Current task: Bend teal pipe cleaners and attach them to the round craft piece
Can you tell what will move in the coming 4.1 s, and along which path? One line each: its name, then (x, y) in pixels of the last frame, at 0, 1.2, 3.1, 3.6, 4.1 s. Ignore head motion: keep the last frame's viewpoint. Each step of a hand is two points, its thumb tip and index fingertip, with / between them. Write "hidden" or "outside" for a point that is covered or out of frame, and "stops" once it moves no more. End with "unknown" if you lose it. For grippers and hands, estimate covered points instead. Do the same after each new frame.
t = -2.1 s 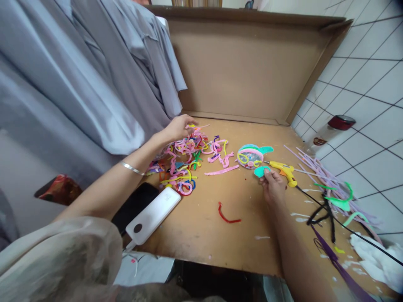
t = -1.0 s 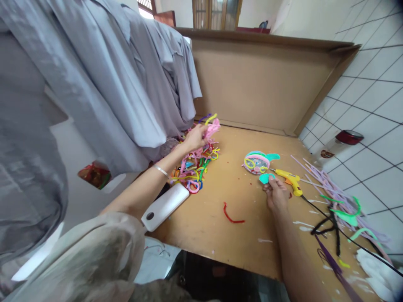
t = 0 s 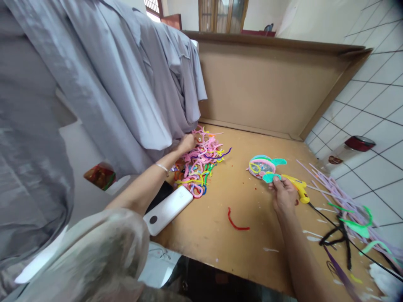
left hand: (193, 143)/(196, 141) (197, 155)/(201, 154) (202, 167)/(201, 170) (197, 137)/(200, 136) (256, 175)/(258, 176)

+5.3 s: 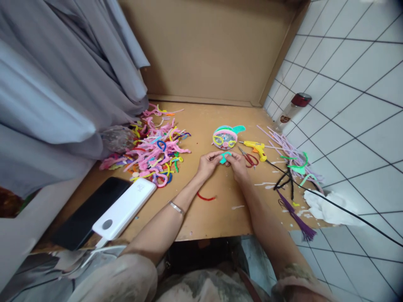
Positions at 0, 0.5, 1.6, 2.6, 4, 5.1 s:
left hand: (225, 156)/(224, 154) (221, 153)/(219, 156) (221, 153)/(219, 156) (223, 152)/(222, 157) (222, 152)/(223, 157) (182, 161)/(168, 153)

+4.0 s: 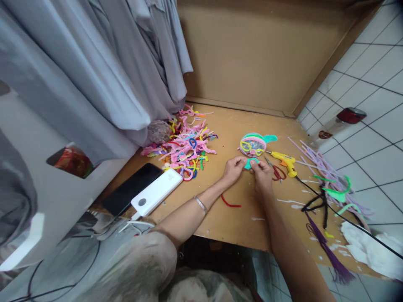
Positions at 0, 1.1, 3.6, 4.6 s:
teal pipe cleaner ear piece: (251, 164) (254, 165) (258, 160) (259, 158)
left hand: (249, 159)/(248, 164) (207, 161)/(195, 151) unknown
right hand: (250, 160)/(250, 167) (255, 157)/(254, 163) (256, 159)/(258, 158) (256, 159)/(258, 157)

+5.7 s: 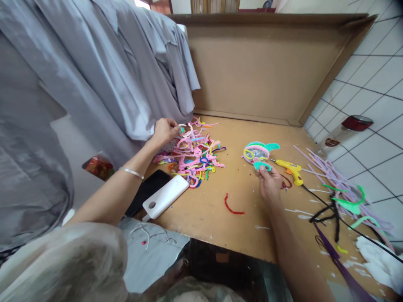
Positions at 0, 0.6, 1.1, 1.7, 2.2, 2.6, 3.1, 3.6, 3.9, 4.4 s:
curled white, pink and teal pipe cleaner scrap: (184, 130) (179, 129) (179, 129) (179, 128) (184, 126) (211, 156) (215, 160) (219, 167) (214, 167) (214, 167)

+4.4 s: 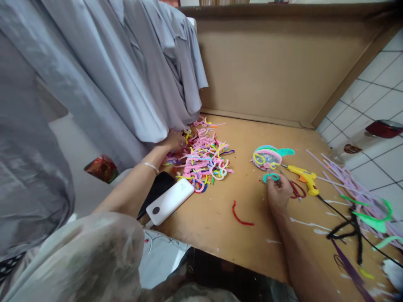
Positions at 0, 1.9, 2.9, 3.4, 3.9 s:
right hand: (268, 177)/(268, 177) (265, 177)/(266, 178) (272, 175)/(275, 175) stops

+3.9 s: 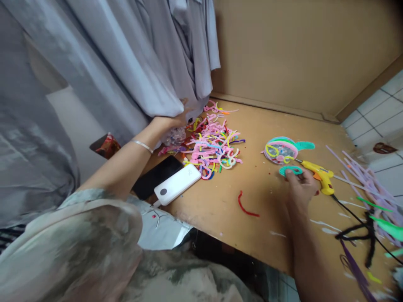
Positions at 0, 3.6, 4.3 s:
teal pipe cleaner ear piece: (290, 170) (283, 169) (279, 173)
tangled pile of colorful pipe cleaners: (210, 144) (208, 133) (200, 136)
right hand: (286, 168)/(290, 168) (281, 166)/(281, 168) (274, 172)/(277, 170)

